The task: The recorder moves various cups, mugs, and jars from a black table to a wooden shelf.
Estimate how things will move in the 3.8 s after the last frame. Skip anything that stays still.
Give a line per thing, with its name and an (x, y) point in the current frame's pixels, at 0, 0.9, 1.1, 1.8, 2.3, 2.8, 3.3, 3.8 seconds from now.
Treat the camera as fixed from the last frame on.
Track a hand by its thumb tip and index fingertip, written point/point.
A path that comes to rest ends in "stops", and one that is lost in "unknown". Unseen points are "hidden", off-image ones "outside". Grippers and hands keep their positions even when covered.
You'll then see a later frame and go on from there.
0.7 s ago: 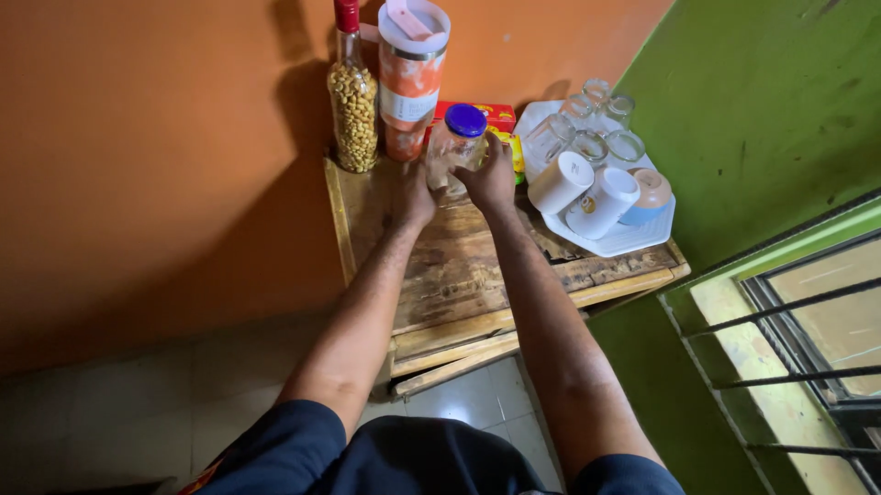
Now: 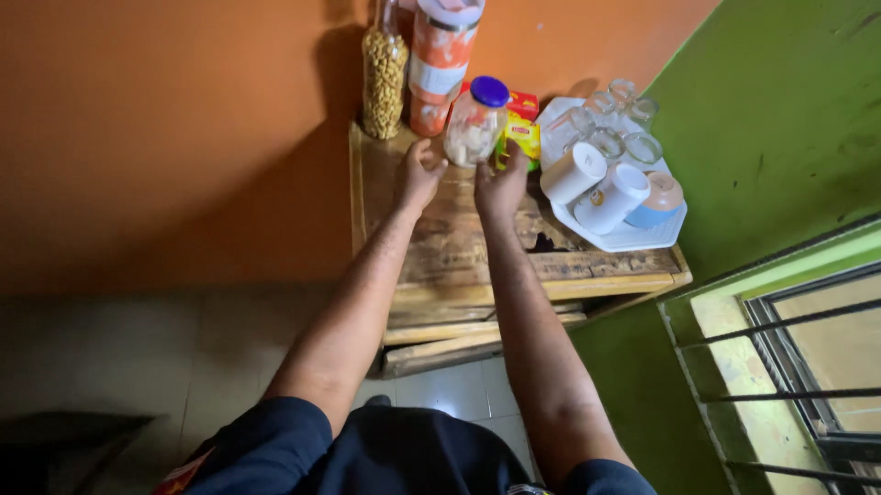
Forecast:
white mug with red print: hidden outside outside outside outside outside outside (779, 430)
left hand: (446, 161)/(427, 137) outside/(150, 486) outside outside outside outside (482, 434)/(449, 368) (660, 347)/(630, 306)
right hand: (479, 160)/(509, 136) (193, 474)/(194, 453) outside outside outside outside (511, 410)/(498, 402) (683, 351)/(669, 338)

